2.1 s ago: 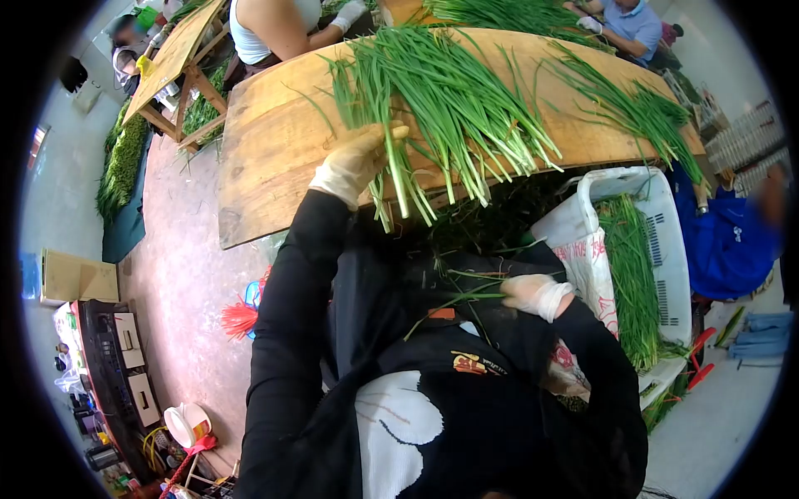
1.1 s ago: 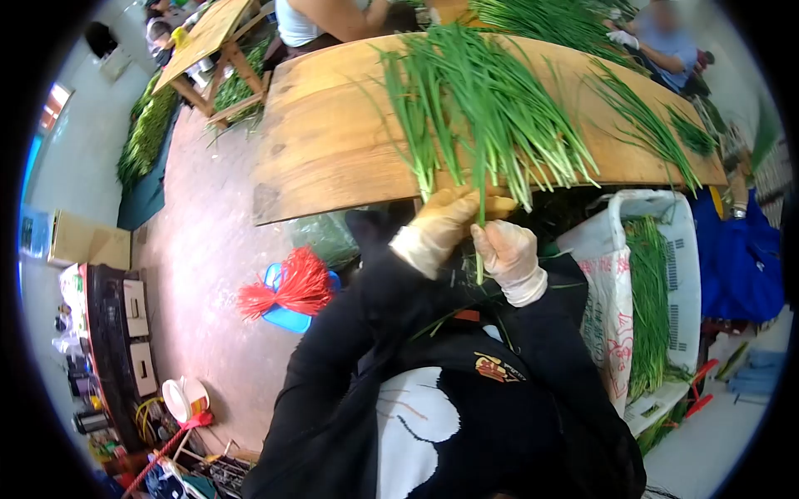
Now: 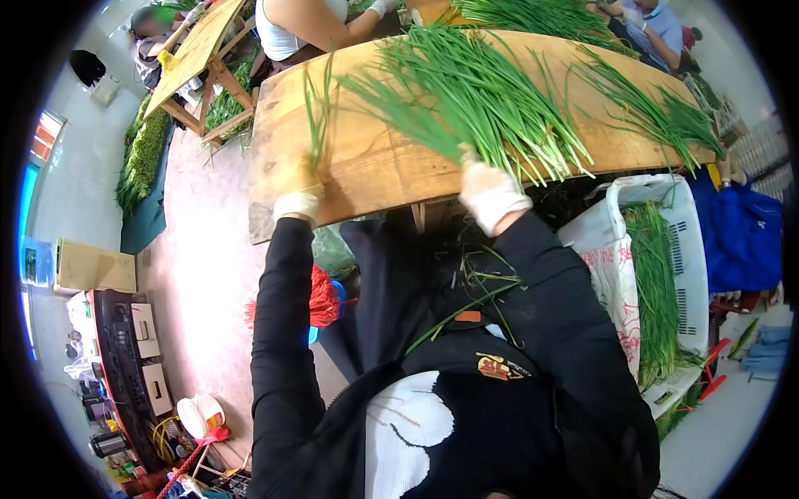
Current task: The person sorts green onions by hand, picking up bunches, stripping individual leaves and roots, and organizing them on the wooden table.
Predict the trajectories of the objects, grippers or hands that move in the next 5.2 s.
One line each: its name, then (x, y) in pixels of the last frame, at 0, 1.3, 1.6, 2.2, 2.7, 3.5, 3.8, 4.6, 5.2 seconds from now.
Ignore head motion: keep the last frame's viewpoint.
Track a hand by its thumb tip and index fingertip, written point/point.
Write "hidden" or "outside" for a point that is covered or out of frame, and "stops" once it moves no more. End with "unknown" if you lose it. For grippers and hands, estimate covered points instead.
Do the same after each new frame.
single green onion: (317, 131) (318, 166) stops
small bunch of green onions: (418, 125) (440, 181) (441, 183) (425, 200) (351, 190) (443, 184) (443, 186) (444, 175) (378, 151)
left hand: (314, 170)/(318, 160) (415, 213)/(414, 194) (435, 213)/(434, 201) (414, 215)/(431, 209) (342, 212)/(365, 199) (450, 204)/(466, 200) (457, 205)/(471, 205) (459, 178)/(468, 185) (406, 156)/(422, 154)
right hand: (475, 175)/(475, 145) (462, 216)/(437, 229) (483, 207)/(470, 213) (492, 190)/(502, 165) (545, 122)/(521, 134) (487, 229)/(477, 258) (479, 257)/(485, 276) (478, 221)/(476, 227) (499, 244)/(494, 243)

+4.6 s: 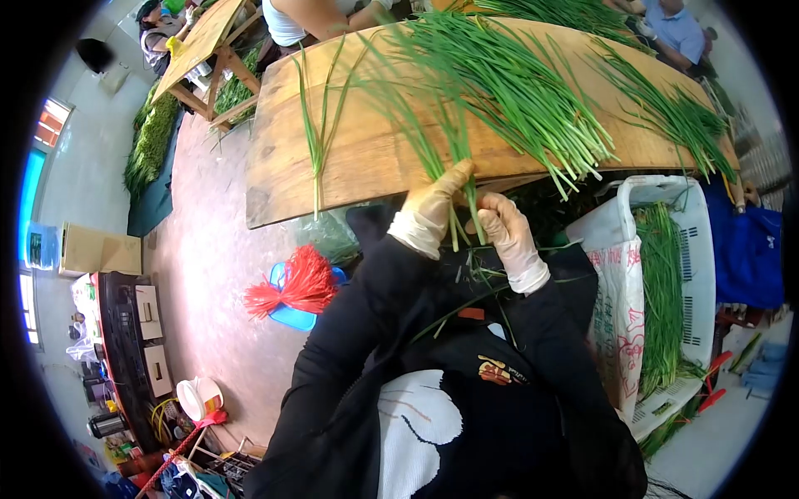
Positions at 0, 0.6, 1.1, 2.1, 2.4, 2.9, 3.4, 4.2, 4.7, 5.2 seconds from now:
large bunch of green onions: (518, 94) (518, 94) (518, 94) (518, 94) (518, 94) (518, 94) (526, 87) (537, 96) stops
single green onion: (317, 150) (317, 150) (317, 150) (389, 180) (408, 204) hidden hidden hidden hidden hidden
small bunch of green onions: (443, 162) (371, 134) (260, 176) (339, 166) (400, 166) (329, 127) (324, 118) (318, 139) (318, 139) hidden
small bunch of green onions: hidden hidden hidden hidden hidden hidden hidden (467, 176) (431, 180) (319, 120)
left hand: (461, 166)/(470, 174) (402, 141)/(420, 139) (276, 181)/(290, 169) (378, 171)/(377, 168) (407, 185)/(420, 180) (334, 144)/(349, 137) (342, 157)/(305, 128) (468, 202)/(481, 197) (439, 207)/(453, 211) (342, 158)/(323, 138)
right hand: (479, 212)/(478, 219) (500, 239)/(496, 237) (358, 224)/(397, 222) (412, 206)/(406, 220) (514, 194)/(507, 211) (506, 192)/(515, 186) (574, 150)/(568, 145) (480, 229)/(480, 235) (547, 211)/(554, 195) (537, 136)/(539, 133)

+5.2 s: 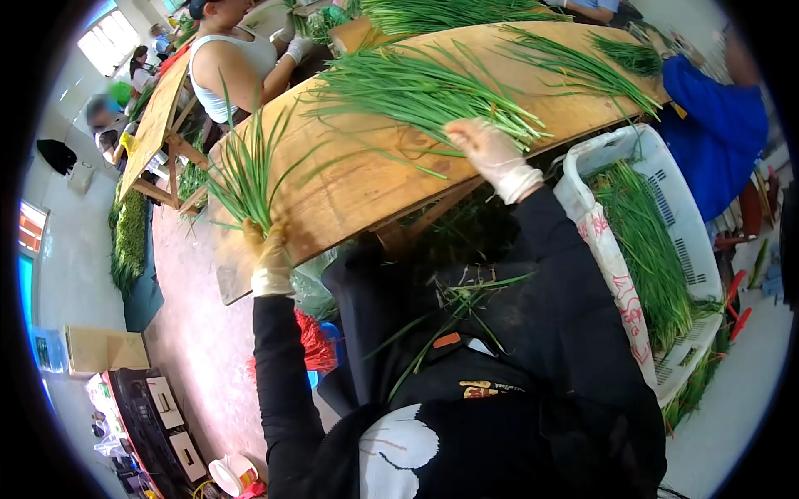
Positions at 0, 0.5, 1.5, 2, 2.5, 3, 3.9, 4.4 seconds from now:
small bunch of green onions: (256, 193) (261, 210) stops
small bunch of green onions: hidden hidden (411, 198) (385, 241) (421, 224) (411, 230) (411, 226) (420, 218)
left hand: (285, 222)/(265, 208) (433, 197)/(421, 151) (425, 229)/(436, 217) (383, 274)/(403, 267) (432, 258)/(438, 246) (413, 269)/(419, 252) (417, 285)/(427, 285) (411, 272)/(418, 269)
right hand: (450, 145)/(455, 141) (498, 147)/(497, 154) (506, 198)/(490, 213) (641, 199)/(613, 208) (463, 251)/(459, 257) (544, 202)/(538, 222) (423, 251)/(428, 255) (431, 235)/(434, 237)

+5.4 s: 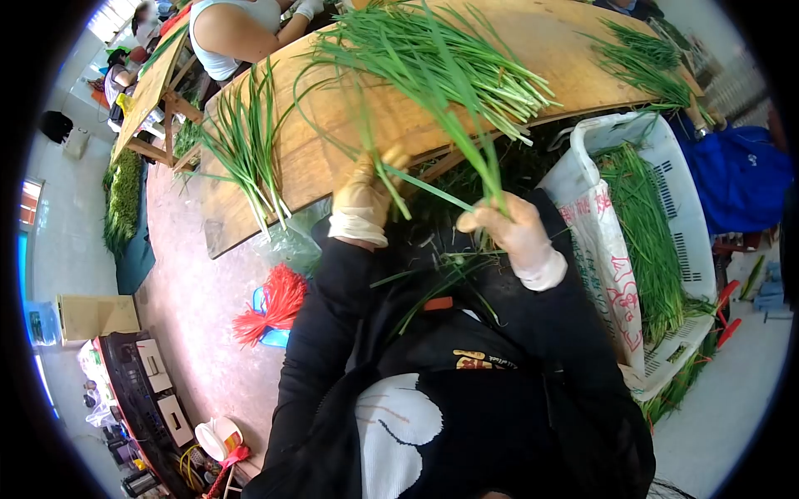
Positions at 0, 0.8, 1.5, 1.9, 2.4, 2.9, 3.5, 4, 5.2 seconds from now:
small bunch of green onions: (468, 143) (404, 144) (386, 167) (400, 197) (390, 205) (396, 208) (386, 211) (381, 212) (251, 133)
left hand: (364, 154)/(380, 151) (415, 189)/(413, 190) (402, 197)/(422, 196) (416, 228)/(427, 227) (405, 237)/(417, 232) (415, 243)/(421, 236) (410, 249)/(413, 240) (376, 234)/(411, 230) (260, 162)/(245, 149)
right hand: (477, 211)/(472, 216) (425, 185)/(420, 193) (405, 238)/(406, 238) (420, 170)/(417, 138) (540, 53)/(517, 56) (408, 144)/(413, 141) (395, 188)/(407, 193) (591, 148)/(561, 149) (521, 82)/(533, 63)

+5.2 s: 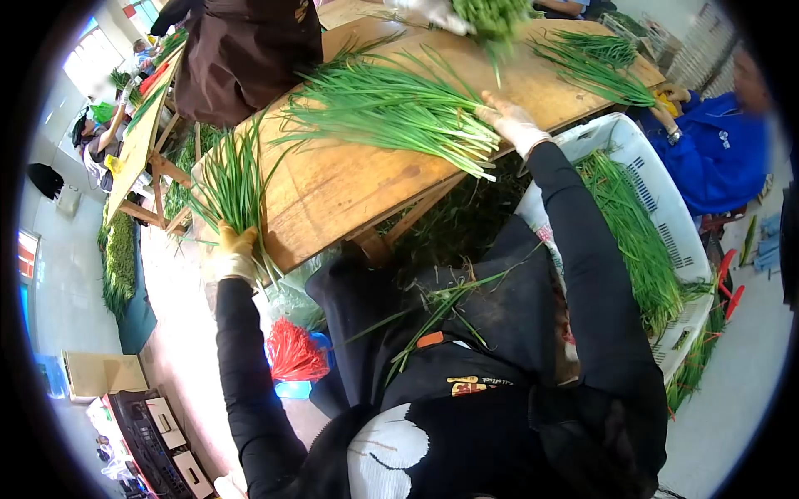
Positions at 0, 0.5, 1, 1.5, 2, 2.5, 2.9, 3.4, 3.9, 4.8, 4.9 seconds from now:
large bunch of green onions: (397, 112) (370, 154) (417, 117) (429, 127) stops
small bunch of green onions: (237, 200) (239, 223) stops
handful of green onions: hidden hidden (363, 200) (362, 204) (355, 208) (357, 214) (351, 227) (351, 215) (372, 214) (334, 205) (345, 202)
withered brown onion leaf: hidden hidden hidden hidden hidden hidden (389, 136) (472, 319) hidden hidden hidden
left hand: (249, 226)/(233, 215) (404, 226)/(409, 217) (383, 253)/(394, 244) (376, 244)/(376, 236) (370, 251)/(386, 241) (387, 233)/(397, 226) (386, 251)/(394, 248) (357, 229)/(395, 231) (375, 236)/(408, 231) (360, 234)/(368, 221) (380, 227)/(389, 223)
right hand: (479, 117)/(488, 95) (411, 218)/(429, 170) (457, 166)/(472, 123) (403, 258)/(405, 223) (398, 222)/(391, 205) (356, 197)/(359, 192) (470, 19)/(457, 13) (463, 257)/(442, 238) (423, 253)/(421, 271) (455, 248)/(467, 236) (427, 219)/(446, 207)

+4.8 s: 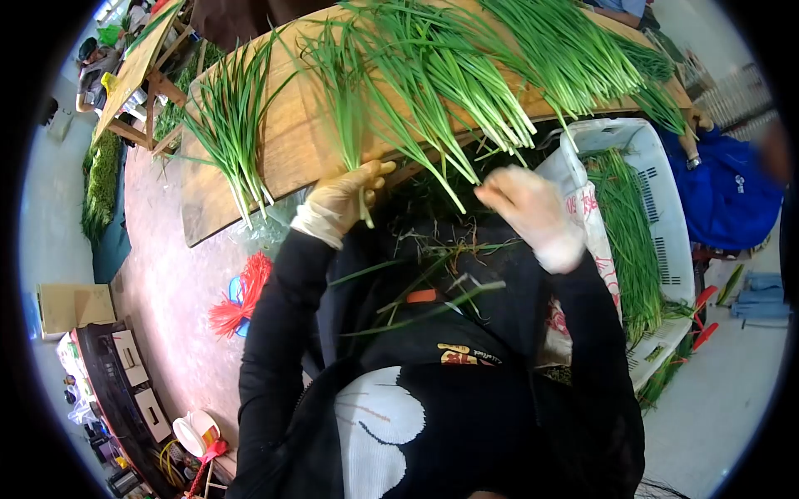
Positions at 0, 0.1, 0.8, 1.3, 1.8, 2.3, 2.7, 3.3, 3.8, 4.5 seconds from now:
large bunch of green onions: (472, 77) (472, 77) (472, 77) (472, 77) (472, 77) (472, 77) (472, 77) (455, 61) (472, 61) (409, 90)
handful of green onions: (350, 131) (363, 130) (366, 134) (329, 137) (379, 140) (357, 151) (412, 146) (229, 117) (250, 112) (250, 112)
yellowed onion leaf: hidden hidden hidden (494, 205) (495, 219) (495, 233) (496, 245) stops
stray green onion: (549, 106) (549, 106) (549, 106) (549, 106) (549, 106) (549, 106) (549, 106) (544, 100) (540, 97) (503, 85)
left hand: (374, 168)/(382, 157) (397, 165)/(404, 163) (391, 161)/(407, 158) (352, 159)/(370, 151) (398, 168)/(406, 157) (374, 177)/(394, 173) (396, 248)/(401, 231) (263, 159)/(210, 144) (450, 165)/(446, 153) (412, 163)/(439, 170)
right hand: (477, 203)/(490, 194) (449, 166)/(471, 159) (420, 193)/(423, 187) (539, 242)/(545, 222) (416, 225)/(420, 236) (442, 224)/(440, 209) (444, 27)/(421, 31) (508, 139)/(513, 145) (539, 135)/(548, 135) (528, 119)/(543, 105)

